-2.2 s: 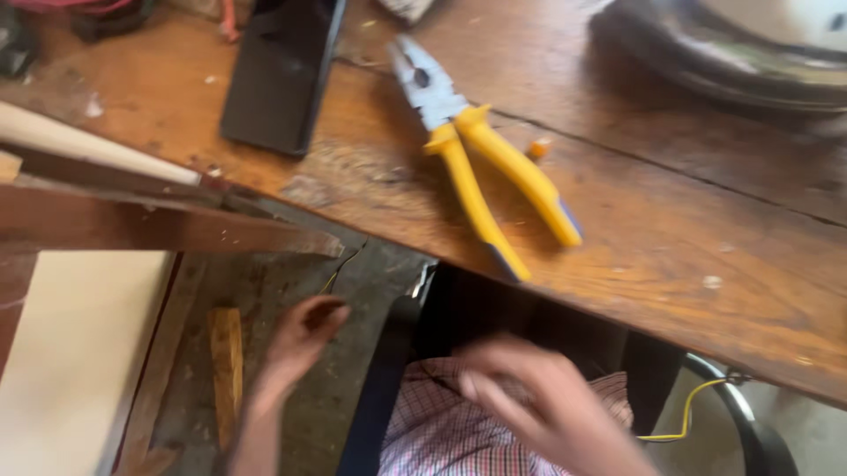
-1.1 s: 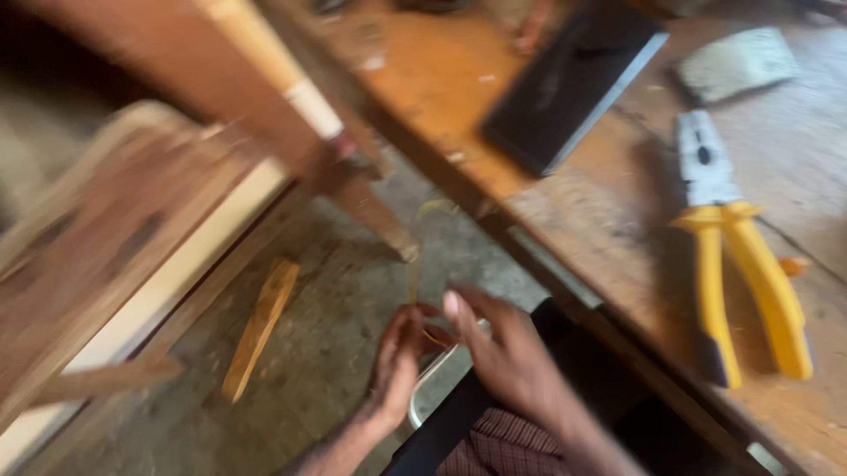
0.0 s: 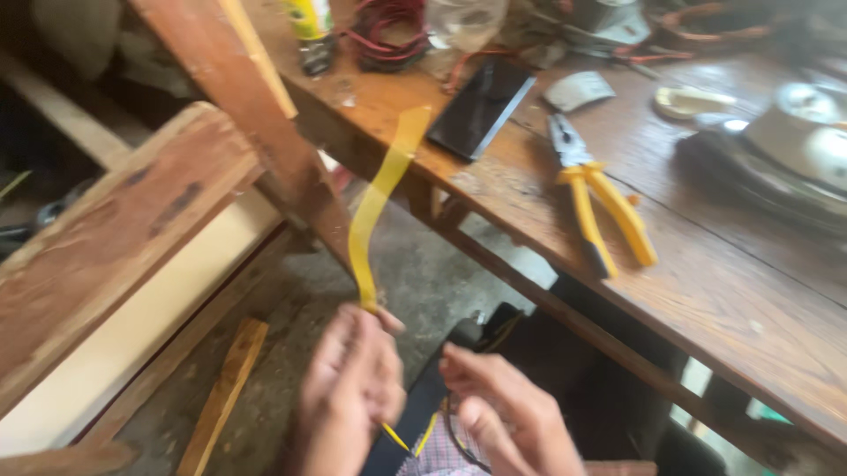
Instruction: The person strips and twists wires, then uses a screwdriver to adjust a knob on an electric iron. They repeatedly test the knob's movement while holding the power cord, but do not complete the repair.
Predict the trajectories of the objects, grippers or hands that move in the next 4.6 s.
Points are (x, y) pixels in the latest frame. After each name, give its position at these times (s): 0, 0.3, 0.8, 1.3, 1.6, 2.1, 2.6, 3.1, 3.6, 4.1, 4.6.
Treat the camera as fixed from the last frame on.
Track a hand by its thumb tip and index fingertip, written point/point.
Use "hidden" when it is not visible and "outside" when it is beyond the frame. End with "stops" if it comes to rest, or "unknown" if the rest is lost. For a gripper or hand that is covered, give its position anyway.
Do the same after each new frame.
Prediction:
yellow and black wire pair: (368, 307) (697, 430) outside outside outside outside outside outside outside stops
left hand: (367, 328)/(390, 339) (612, 451)/(616, 462) outside (838, 367)/(836, 375) outside outside/(818, 413) outside/(818, 408) outside/(826, 400) outside/(827, 402) stops
right hand: (468, 412)/(461, 358) (764, 441)/(712, 373) outside outside outside outside outside outside outside outside outside

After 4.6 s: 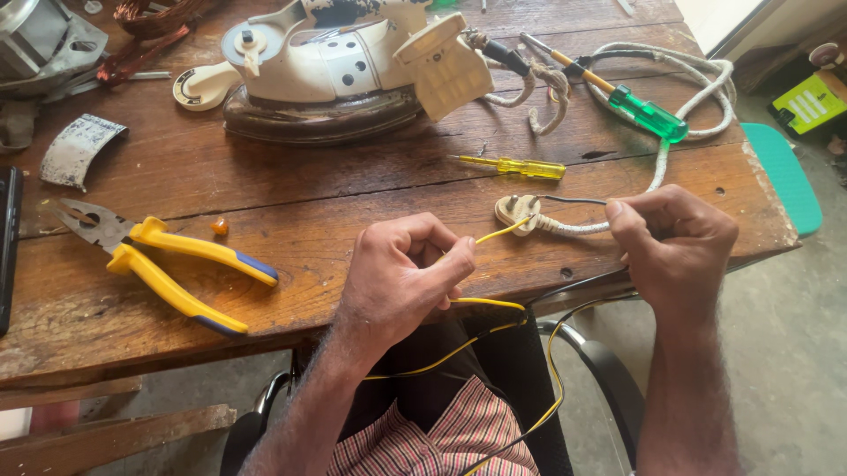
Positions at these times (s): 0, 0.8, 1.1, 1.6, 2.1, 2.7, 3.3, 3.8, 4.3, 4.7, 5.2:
yellow and black wire pair: (520, 309) (521, 309) (520, 310) (520, 309) (499, 313) (468, 244) (424, 236) (446, 247) (449, 248) (445, 246) (427, 240)
left hand: (470, 244)/(465, 262) (471, 246)/(467, 263) (472, 247)/(465, 266) (472, 247)/(467, 265) (436, 236)/(449, 225) (427, 272)/(427, 249) (277, 86)/outside (265, 88)/(246, 10) (242, 69)/(251, 26) (238, 44)/(248, 15) (235, 30)/(241, 32)
right hand: (620, 203)/(623, 209) (616, 205)/(619, 210) (615, 204)/(618, 210) (617, 203)/(620, 210) (637, 200)/(654, 176) (485, 212)/(474, 204) (430, 203)/(425, 197) (450, 219)/(448, 217) (451, 219)/(450, 216) (451, 220)/(449, 217) (434, 214)/(428, 211)

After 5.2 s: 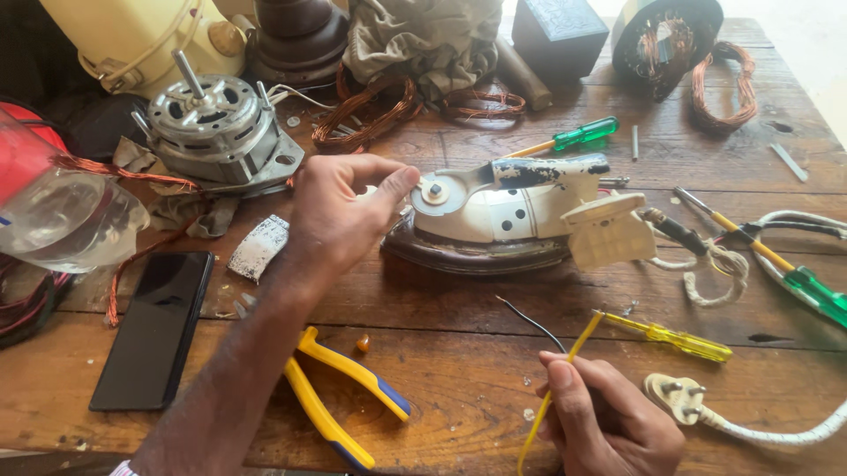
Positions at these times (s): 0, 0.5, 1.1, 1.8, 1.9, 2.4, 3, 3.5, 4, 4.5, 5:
yellow and black wire pair: (549, 394) (543, 398) outside outside outside outside outside outside outside (769, 472) (760, 475)
left hand: (412, 177)/(412, 173) (431, 231)/(430, 202) (556, 433)/(553, 409) (655, 449)/(649, 439) (653, 449)/(646, 439) (655, 438)/(644, 430) (653, 439)/(643, 428) outside/(685, 461) outside/(727, 454) (465, 233)/(439, 146) (461, 214)/(404, 153)
right hand: (561, 368)/(552, 360) (557, 367)/(549, 353) (618, 451)/(612, 413) (783, 432)/(788, 431) (778, 431)/(783, 431) (768, 429)/(773, 432) (766, 428)/(771, 428) outside/(736, 459) (805, 469)/(781, 447) (836, 401)/(808, 389) (836, 403)/(805, 397)

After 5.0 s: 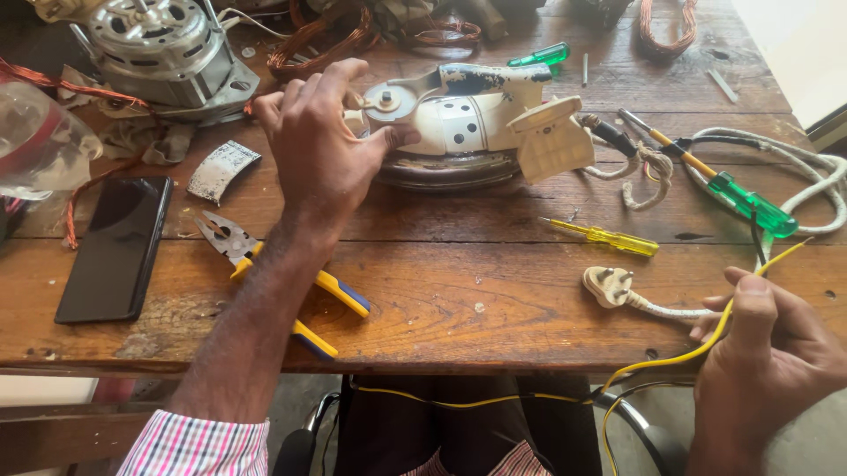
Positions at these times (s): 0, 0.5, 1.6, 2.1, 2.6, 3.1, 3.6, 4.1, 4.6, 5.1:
yellow and black wire pair: (688, 354) (696, 368) (573, 409) (571, 407) (561, 404) (652, 376) (679, 324) (665, 345) stops
left hand: (423, 133)/(363, 68) (680, 362)/(665, 311) (569, 347)/(558, 350) (568, 353)/(556, 352) (573, 348)/(558, 346) (662, 398)/(646, 366) (421, 130)/(343, 75) (403, 116)/(358, 97) (399, 117)/(362, 105) (402, 116)/(371, 115)
right hand: (753, 282)/(729, 283) (734, 295)/(720, 282) (708, 311)/(712, 309) (698, 308)/(705, 308) (702, 306)/(705, 307) (691, 344)/(657, 329) (779, 260)/(752, 259) (764, 281)/(741, 281) (762, 283)/(738, 282) (760, 281)/(733, 282)

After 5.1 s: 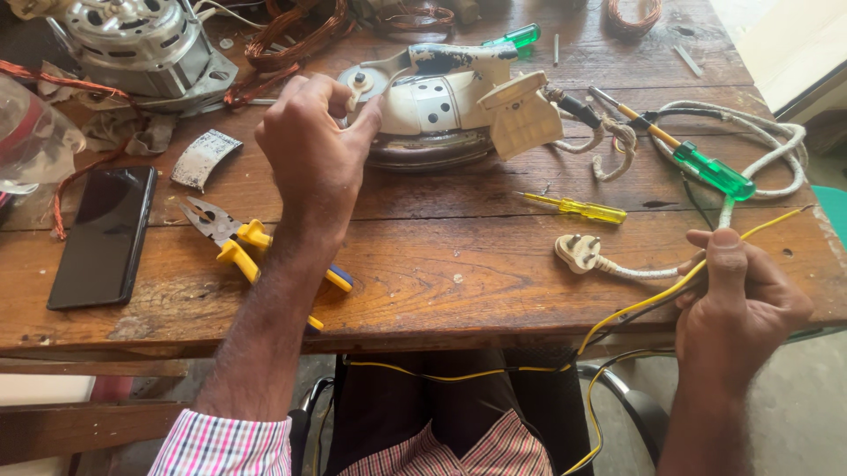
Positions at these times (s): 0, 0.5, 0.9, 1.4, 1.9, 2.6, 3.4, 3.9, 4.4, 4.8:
yellow and black wire pair: (639, 307) (617, 330) (546, 368) (542, 385) (542, 387) (588, 379) (615, 360) (638, 370) (632, 377) (634, 386)
left hand: (377, 99)/(347, 99) (628, 334)/(612, 280) (534, 290)/(524, 258) (532, 298)/(537, 288) (532, 301)/(538, 290) (582, 362)/(566, 320) (636, 395)/(621, 343) (617, 382)/(611, 330) (512, 283)/(510, 257) (502, 289)/(499, 260)
right hand: (722, 241)/(698, 245) (665, 279)/(653, 265) (689, 271)/(696, 256) (657, 276)/(664, 274) (654, 277)/(661, 274) (646, 319)/(633, 306) (620, 318)/(631, 295) (642, 307)/(656, 278) (650, 309)/(667, 277) (652, 310)/(655, 289)

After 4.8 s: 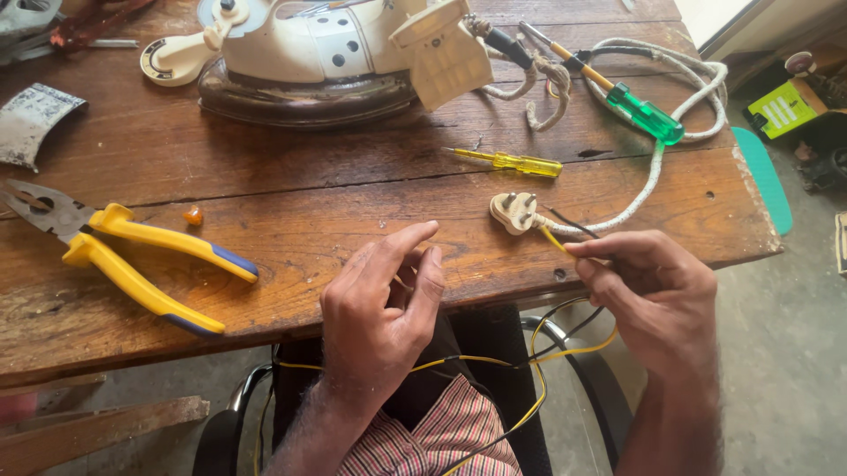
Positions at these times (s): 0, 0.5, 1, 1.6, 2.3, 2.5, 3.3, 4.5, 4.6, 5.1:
yellow and black wire pair: (573, 338) (573, 337) (568, 335) (570, 334) (578, 324) (575, 324) (564, 328) stops
three-pin plug on white power cord: (513, 212) (513, 212) (512, 202) (511, 201) (512, 192) stops
left hand: (435, 258)/(430, 225) (441, 258)/(437, 234) (442, 260)/(438, 237) (443, 260)/(440, 240) (542, 289)/(550, 232) (542, 288)/(543, 229) (368, 210)/(361, 174) (254, 42)/outside (255, 40)/outside (210, 40)/outside
right hand: (588, 262)/(591, 240) (580, 264)/(589, 229) (570, 259)/(578, 225) (565, 264)/(573, 230) (569, 248)/(577, 221) (567, 248)/(577, 223) (563, 245)/(575, 220) stops

